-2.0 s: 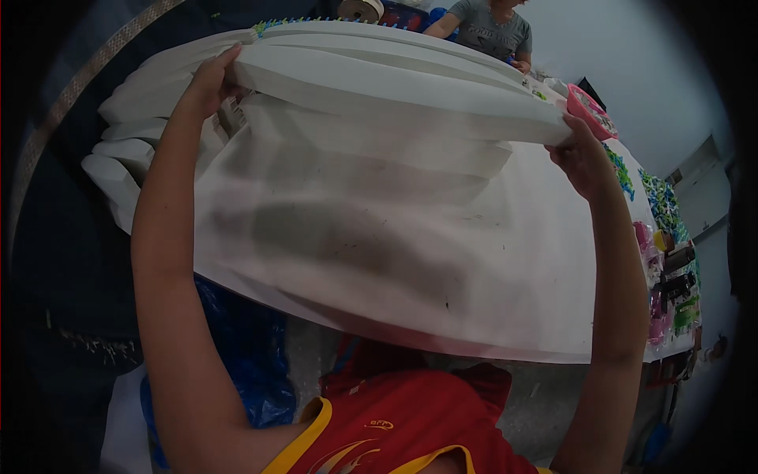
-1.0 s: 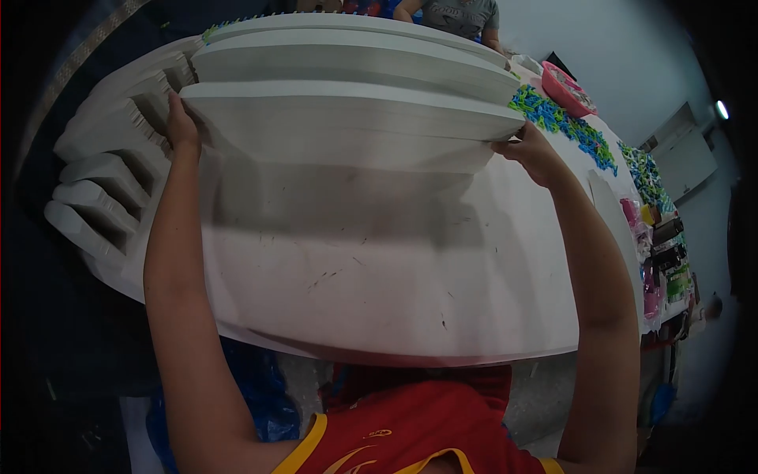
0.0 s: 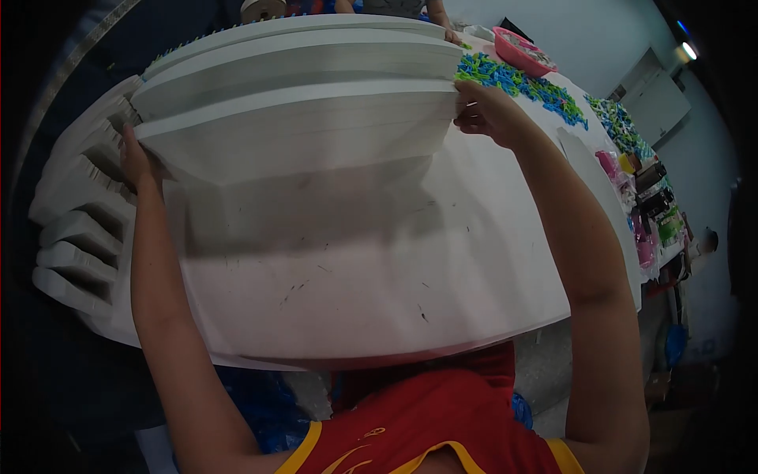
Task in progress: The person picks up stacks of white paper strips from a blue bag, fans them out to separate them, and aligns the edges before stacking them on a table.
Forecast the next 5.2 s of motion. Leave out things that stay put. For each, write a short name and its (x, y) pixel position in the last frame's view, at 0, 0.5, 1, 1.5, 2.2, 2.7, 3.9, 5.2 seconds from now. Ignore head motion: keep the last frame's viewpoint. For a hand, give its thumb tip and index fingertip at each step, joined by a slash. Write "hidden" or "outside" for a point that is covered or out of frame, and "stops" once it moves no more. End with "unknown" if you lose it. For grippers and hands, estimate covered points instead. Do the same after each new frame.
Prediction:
bundle of white paper strips: (602, 193) (602, 193) (602, 193) (602, 193) (602, 193) (602, 193) (602, 193) (665, 256)
left hand: (122, 129)/(138, 127) (124, 131)/(138, 126) (119, 136)/(138, 129) (123, 132)/(141, 128) (121, 136)/(132, 139) (186, 191)/(189, 192) (459, 236)/(457, 217) (464, 240)/(459, 221)
right hand: (454, 80)/(450, 101) (442, 80)/(443, 100) (437, 124)/(436, 92) (438, 125)/(435, 95) (473, 95)/(463, 108) (568, 255)/(573, 245) (578, 262)/(584, 255) (596, 236)/(623, 212)

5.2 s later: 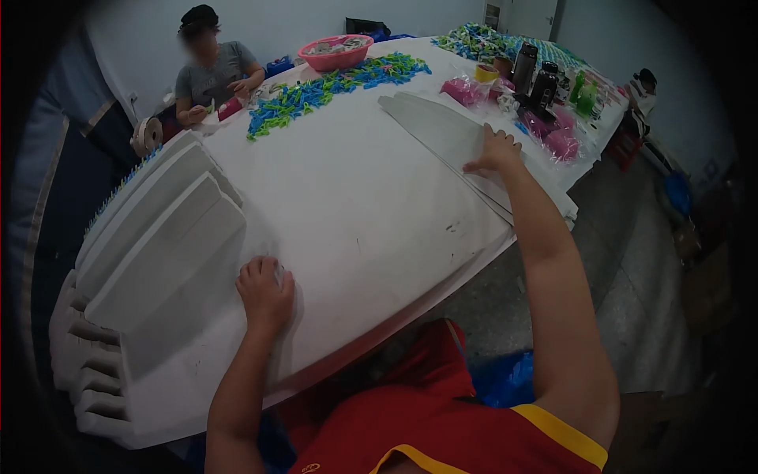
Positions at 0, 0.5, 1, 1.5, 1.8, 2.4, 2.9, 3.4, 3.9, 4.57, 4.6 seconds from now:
bundle of white paper strips: (476, 150) (471, 153) (458, 153) (369, 231) (338, 269) (320, 270) (304, 288) (306, 288) (294, 299) stops
thin bunch of white paper strips: hidden hidden hidden (483, 176) (483, 176) (483, 176) (483, 168) (478, 170) (456, 188) (289, 276) (283, 277)
left hand: (287, 276)/(275, 265) (287, 277)/(275, 264) (288, 277)/(275, 265) (283, 275)/(259, 258) (313, 294)/(290, 248) (307, 310)/(292, 275) (304, 311)/(285, 300) (324, 295)/(300, 280) stops
right hand: (466, 172)/(488, 125) (462, 166)/(473, 145) (454, 164)/(463, 149) (385, 240)/(391, 221) (371, 258)/(365, 251) (380, 271)/(375, 262) (482, 193)/(512, 171) (481, 181)/(501, 168) (481, 200)/(487, 202) (352, 240)/(333, 235) (352, 241)/(333, 238)

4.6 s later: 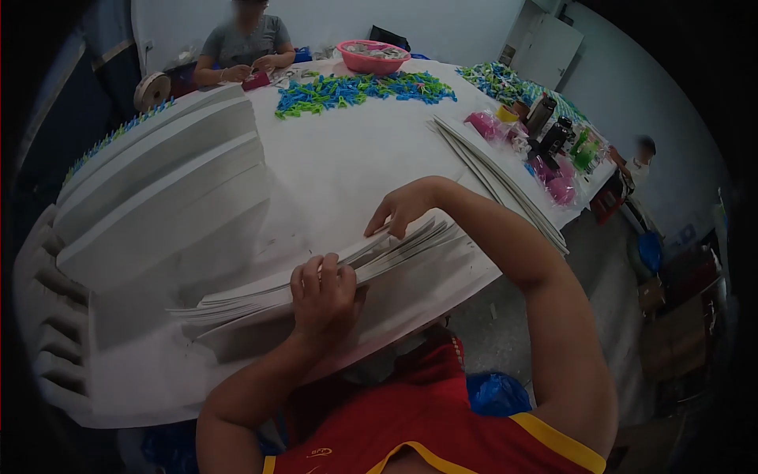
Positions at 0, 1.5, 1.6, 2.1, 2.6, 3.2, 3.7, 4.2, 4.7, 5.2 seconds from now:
bundle of white paper strips: (326, 287) (342, 276) (342, 277) (329, 279) (306, 284) (295, 287) (293, 290) (290, 292) stops
small bunch of white paper strips: (507, 179) (507, 167) (499, 164) (432, 171) (314, 216) (276, 241) (276, 236) (269, 238) (291, 237) (302, 246)
left hand: (359, 289)/(346, 271) (358, 293)/(344, 270) (359, 291)/(345, 269) (359, 287)/(344, 270) (358, 288)/(344, 270) (349, 283)/(339, 274) (349, 282)/(339, 272) (349, 279)/(339, 269) stops
right hand: (397, 237)/(369, 232) (519, 169)/(527, 173) (516, 168)/(522, 172) (495, 175)/(497, 171) (392, 186)/(389, 175) (341, 221)/(336, 208) (343, 220)/(328, 201) (349, 232)/(316, 200) (355, 210)/(358, 200) (359, 198)/(369, 204)

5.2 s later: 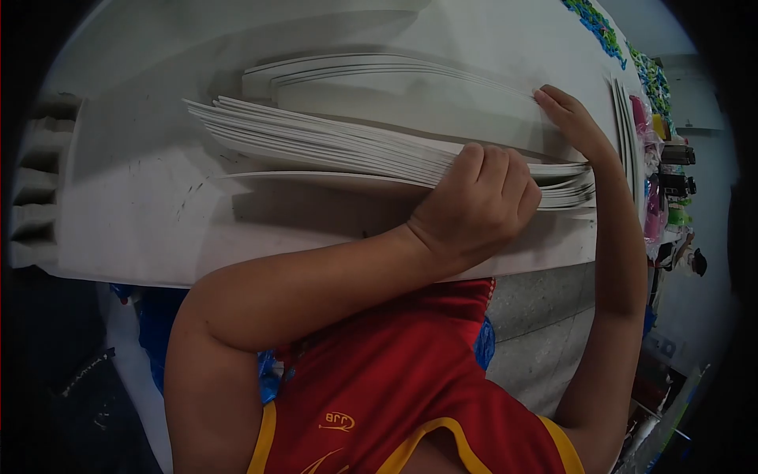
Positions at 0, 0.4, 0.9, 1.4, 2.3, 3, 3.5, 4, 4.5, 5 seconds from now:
bundle of white paper strips: (397, 161) (396, 163) (399, 162) (407, 160) (430, 173) (410, 161) (391, 158) (392, 154) (407, 159) (419, 160)
small bunch of white paper strips: (415, 92) (412, 94) (416, 94) (424, 93) (435, 112) (414, 103) (406, 97) (409, 94) (419, 102) (430, 107)
left hand: (511, 190)/(505, 175) (510, 189)/(505, 174) (509, 188)/(505, 173) (506, 189)/(505, 174) (487, 197)/(519, 149) (491, 195)/(514, 152) (508, 179)/(510, 146) (511, 184)/(513, 153) (506, 188)/(514, 159) (513, 187)/(513, 161)
right hand: (536, 92)/(534, 105) (535, 90)/(530, 100) (551, 99)/(546, 112) (557, 104)/(554, 119) (564, 129)/(562, 142) (544, 105)/(539, 112) (553, 127)/(552, 110) (556, 137)/(554, 113) (556, 146)/(564, 132) (556, 151)/(564, 140)

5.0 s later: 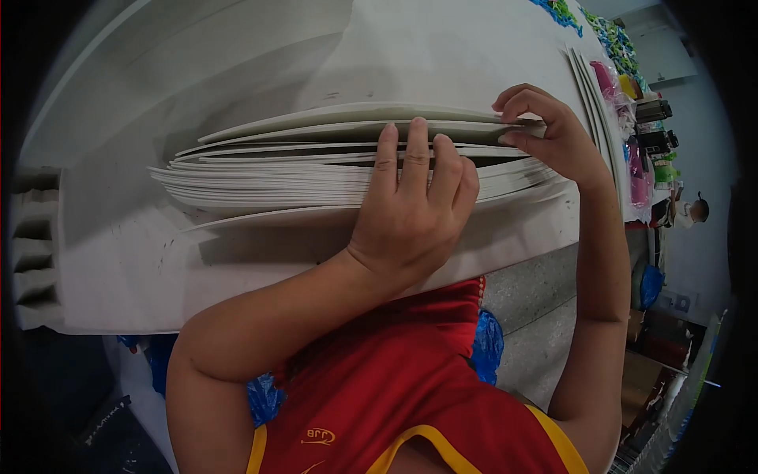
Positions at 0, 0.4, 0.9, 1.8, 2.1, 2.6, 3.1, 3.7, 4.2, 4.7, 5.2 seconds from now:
bundle of white paper strips: (355, 185) (355, 186) (356, 183) (339, 171) (344, 164) (397, 207) (368, 223) (373, 217) (373, 224) (372, 233) (373, 235)
small bunch of white paper strips: (361, 128) (361, 129) (362, 124) (343, 136) hidden hidden hidden hidden hidden hidden hidden
left hand: (457, 191)/(452, 164) (457, 192)/(453, 162) (457, 192)/(453, 162) (458, 190)/(457, 157) (451, 198)/(460, 146) (326, 252)/(297, 196) (176, 287)/(148, 239) (171, 285)/(138, 210) (158, 280)/(136, 224) (160, 285)/(130, 214) (164, 287)/(132, 216)
right hand: (507, 140)/(512, 127) (503, 136)/(508, 130) (492, 107)/(495, 110) (496, 170)/(494, 136) (498, 212)/(490, 135) (490, 226)/(492, 166) (505, 236)/(523, 179) (513, 234)/(531, 176) (514, 242)/(538, 188) (512, 246)/(546, 183) (513, 245)/(544, 189)

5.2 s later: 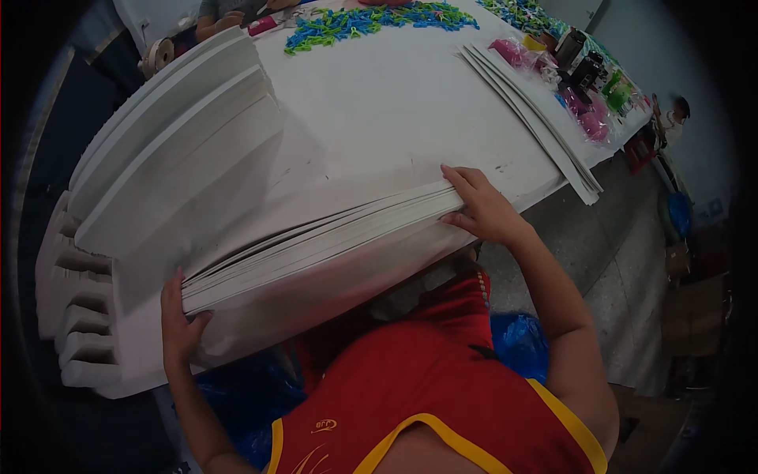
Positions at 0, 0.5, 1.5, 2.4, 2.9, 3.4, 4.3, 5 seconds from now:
bundle of white paper strips: (326, 243) (300, 249) (295, 257) (265, 238) (266, 254) (265, 255) (259, 256) (186, 214)
left hand: (206, 317)/(180, 270) (210, 315)/(181, 273) (214, 318)/(174, 264) (163, 295)/(166, 297) (178, 323)/(172, 295) (174, 318)/(169, 295) (173, 318)/(171, 304) (123, 289)/(118, 273)
right hand: (447, 219)/(444, 166) (451, 216)/(445, 169) (457, 215)/(449, 169) (421, 158)/(430, 167) (422, 202)/(417, 183) (430, 202)/(410, 176) (431, 195)/(415, 171) (295, 148)/(284, 129)

